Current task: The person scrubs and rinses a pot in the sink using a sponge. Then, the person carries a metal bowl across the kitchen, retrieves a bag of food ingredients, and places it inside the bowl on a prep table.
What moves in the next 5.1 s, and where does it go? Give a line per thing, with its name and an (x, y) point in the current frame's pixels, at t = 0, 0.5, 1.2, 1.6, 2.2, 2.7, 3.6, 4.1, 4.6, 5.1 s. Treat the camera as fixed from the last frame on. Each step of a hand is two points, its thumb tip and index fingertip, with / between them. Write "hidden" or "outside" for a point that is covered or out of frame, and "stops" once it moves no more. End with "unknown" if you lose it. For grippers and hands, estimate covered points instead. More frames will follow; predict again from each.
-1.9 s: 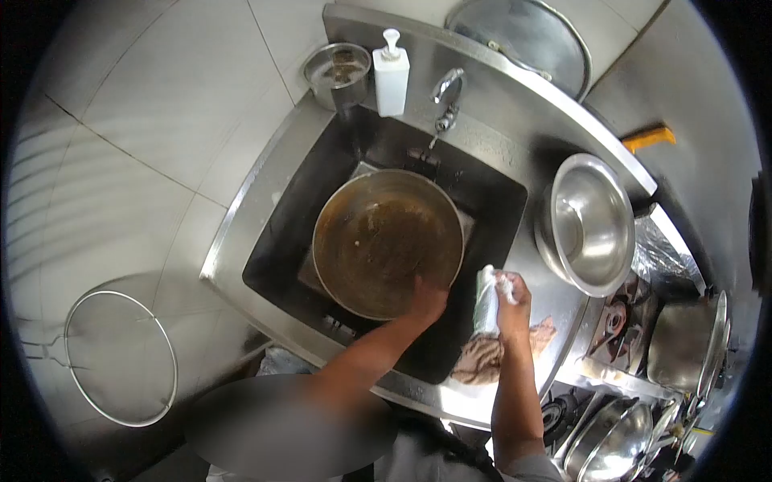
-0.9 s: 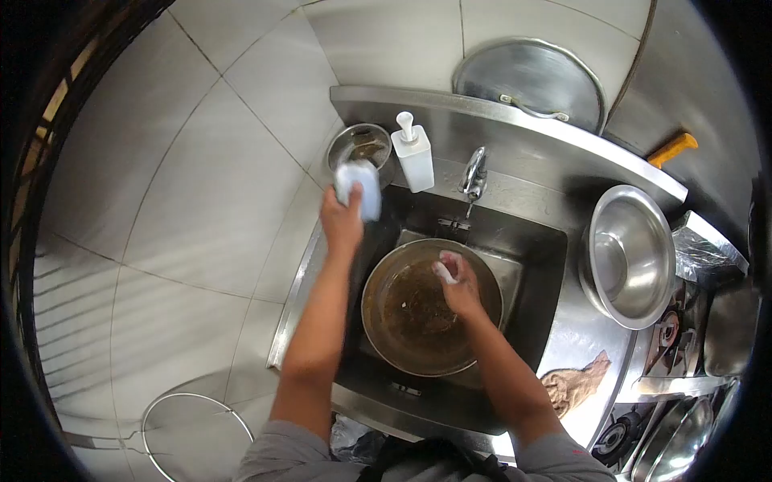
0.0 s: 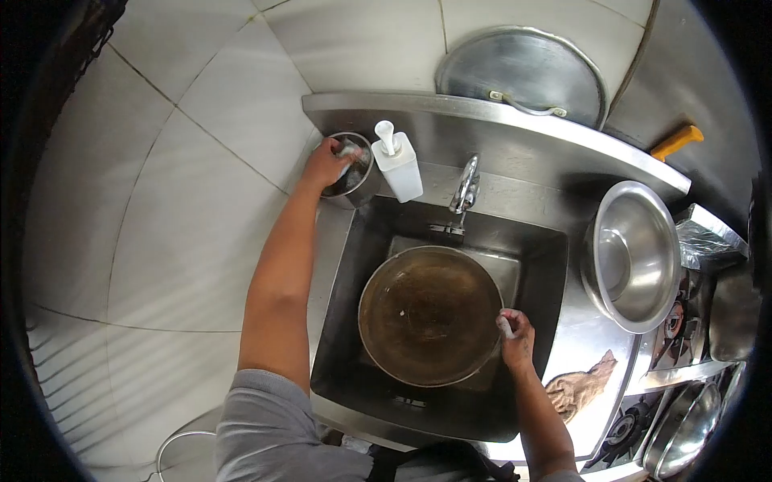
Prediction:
large metal pot: (431, 316) (431, 316) (431, 316) (431, 316) (431, 316) (431, 316) (431, 316) (431, 315) (442, 318) (447, 319)
blue and green sponge: (351, 160) (342, 168) (354, 167) (350, 167) (334, 151) (333, 157) (382, 215) (451, 349) (417, 371) (410, 367)
left hand: (358, 156)/(336, 143) (341, 145)/(338, 150) (348, 162)/(352, 166) (350, 165)/(341, 162) (319, 145)/(318, 150) (313, 150)/(309, 147) (344, 212)/(349, 205) (375, 323)/(361, 318) (376, 318)/(373, 323) (380, 316)/(378, 321)
right hand: (500, 319)/(503, 315) (454, 313)/(459, 307) (468, 323)/(471, 318) (477, 327)/(480, 322) (421, 270)/(425, 258) (330, 158)/(364, 145) (393, 215)/(406, 190) (449, 342)/(450, 325) (427, 371)/(428, 362) (415, 368)/(418, 359)

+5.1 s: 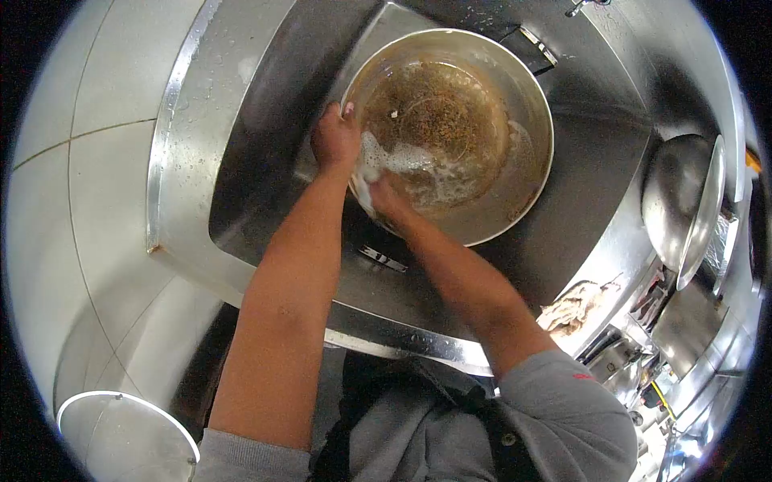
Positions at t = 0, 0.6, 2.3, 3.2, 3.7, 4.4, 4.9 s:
large metal pot: (446, 137) (460, 132) (456, 123) (458, 123) (448, 134) (450, 140) (453, 139)
blue and green sponge: (365, 193) (362, 116) (376, 86) (373, 42) (404, 230) (371, 203) (363, 190)
left hand: (351, 104)/(344, 112) (332, 93)/(350, 100) (330, 93)/(339, 106) (317, 88)/(347, 94) (359, 92)/(350, 90) (368, 93)/(363, 89) (370, 94)/(358, 95)
right hand: (373, 196)/(377, 184) (362, 116)/(363, 105) (399, 90)/(399, 72) (380, 41)/(389, 32) (396, 220)/(400, 202) (374, 194)/(385, 176) (370, 183)/(375, 168)

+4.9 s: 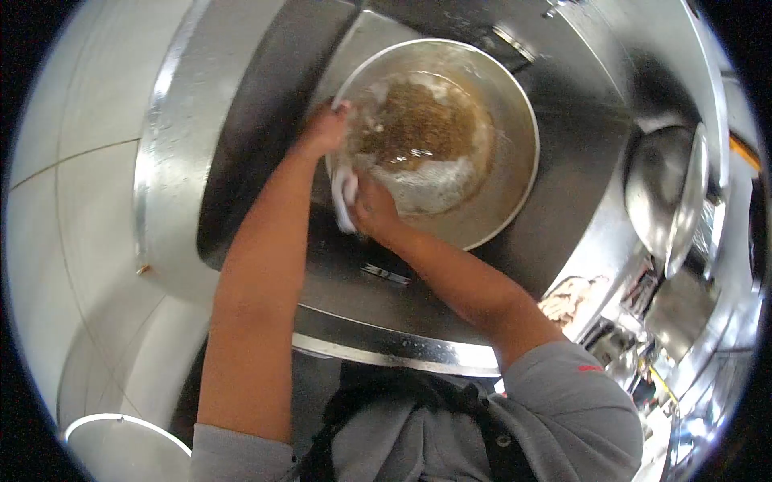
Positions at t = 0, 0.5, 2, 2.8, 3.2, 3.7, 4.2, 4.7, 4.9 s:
large metal pot: (432, 145) (438, 146) (438, 141) (441, 158) (423, 179) (437, 148) (427, 137) (460, 162) (441, 178)
blue and green sponge: (345, 200) (358, 206) (476, 129) (357, 245) (380, 114) (357, 161) (343, 193) (333, 217) (343, 244)
left hand: (348, 103)/(337, 105) (345, 99)/(335, 93) (352, 88)/(338, 100) (326, 181)/(312, 190) (392, 296)/(317, 238) (358, 187)/(341, 206) (339, 184)/(316, 204) (356, 129)/(326, 168) (348, 104)/(326, 145)
right hand: (352, 193)/(357, 177) (368, 212)/(364, 196) (471, 129)/(475, 118) (356, 261)/(361, 217) (346, 138)/(353, 121) (297, 225)/(292, 194) (308, 215)/(307, 185) (329, 225)/(330, 206) (344, 248)/(339, 223)

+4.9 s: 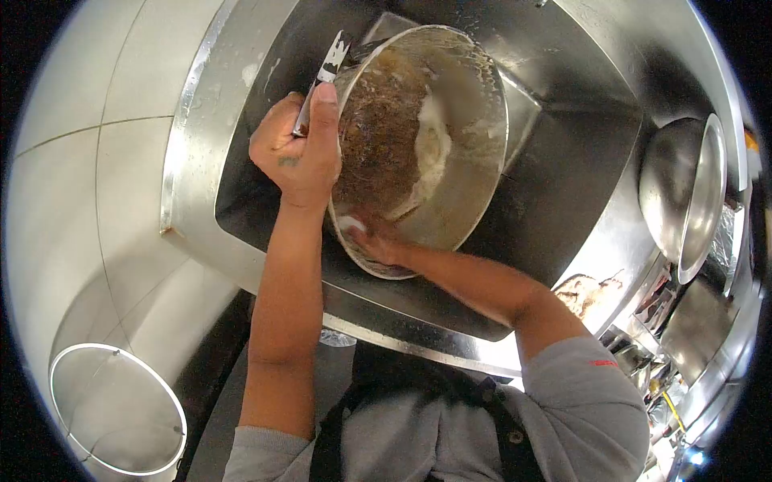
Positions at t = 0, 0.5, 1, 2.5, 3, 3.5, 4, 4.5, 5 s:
large metal pot: (416, 147) (385, 159) (388, 181) (399, 161) (414, 149) (426, 147) (413, 147) (427, 134) (438, 141)
blue and green sponge: (352, 225) (391, 228) (428, 231) (466, 166) (480, 122) hidden hidden hidden hidden
left hand: (330, 84)/(318, 119) (355, 93)/(335, 135) (364, 95)/(344, 132) (336, 79)/(316, 127) (353, 88)/(334, 130) (348, 85)/(329, 131) (290, 75)/(286, 110) (281, 89)/(288, 120) (277, 106)/(282, 145)
right hand: (352, 228)/(351, 206) (345, 233)/(352, 216) (403, 237)/(421, 224) (466, 176)/(465, 154) (481, 134)/(476, 122) (444, 154)/(445, 138) (455, 157)/(450, 144) (383, 206)/(386, 188) (329, 204)/(331, 182)

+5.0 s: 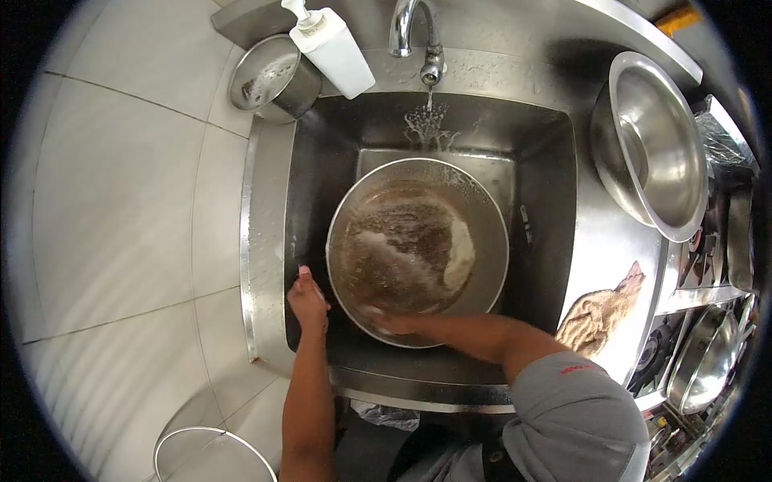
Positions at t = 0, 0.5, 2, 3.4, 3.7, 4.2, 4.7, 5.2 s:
large metal pot: (417, 252) (441, 237) (435, 210) (425, 218) stops
blue and green sponge: hidden hidden (426, 156) (370, 252) (466, 288) (386, 240) (414, 236) (422, 261)
left hand: (303, 270)/(315, 292) (355, 257)/(355, 284) (360, 241)/(359, 250) (344, 235)/(351, 241) (359, 236)/(348, 238) (363, 239)/(351, 239) (365, 242)/(358, 247) (364, 242)/(359, 248)
right hand: (371, 318)/(371, 301) (447, 295)/(449, 279) (416, 151)/(428, 155) (363, 250)/(374, 242) (461, 293)/(466, 274) (380, 251)/(388, 244) (416, 233)/(410, 230) (423, 270)/(416, 255)

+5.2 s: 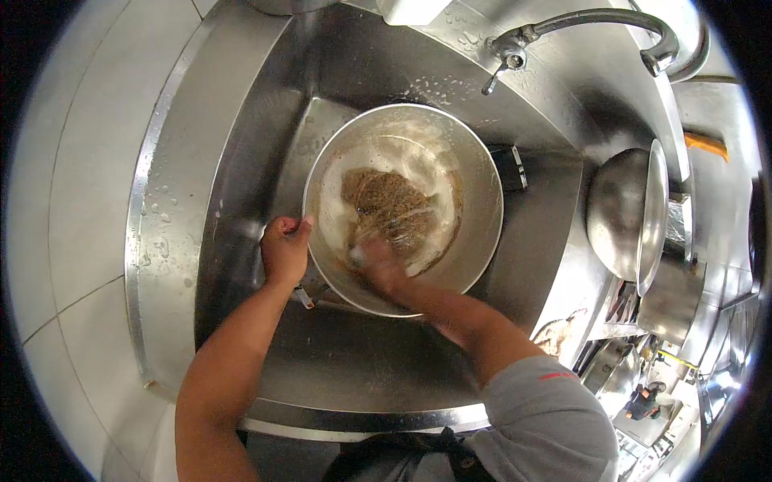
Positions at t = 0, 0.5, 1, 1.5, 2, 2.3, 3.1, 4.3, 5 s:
blue and green sponge: (361, 254) (443, 227) (359, 270) (363, 273) (321, 275) (466, 277) (478, 163) hidden (381, 106)
left hand: (308, 222)/(296, 229) (310, 219)/(297, 228) (309, 220)/(297, 231) (311, 220)/(299, 231) (309, 218)/(297, 229) (312, 220)/(299, 229) (311, 221)/(300, 229) (312, 220)/(299, 229) (285, 210)/(296, 223)
right hand: (361, 266)/(354, 245) (431, 239)/(432, 224) (339, 274)/(348, 257) (345, 276)/(349, 263) (326, 280)/(332, 269) (454, 272)/(458, 260) (476, 185)/(470, 171) (403, 263)/(416, 246) (386, 98)/(404, 111)

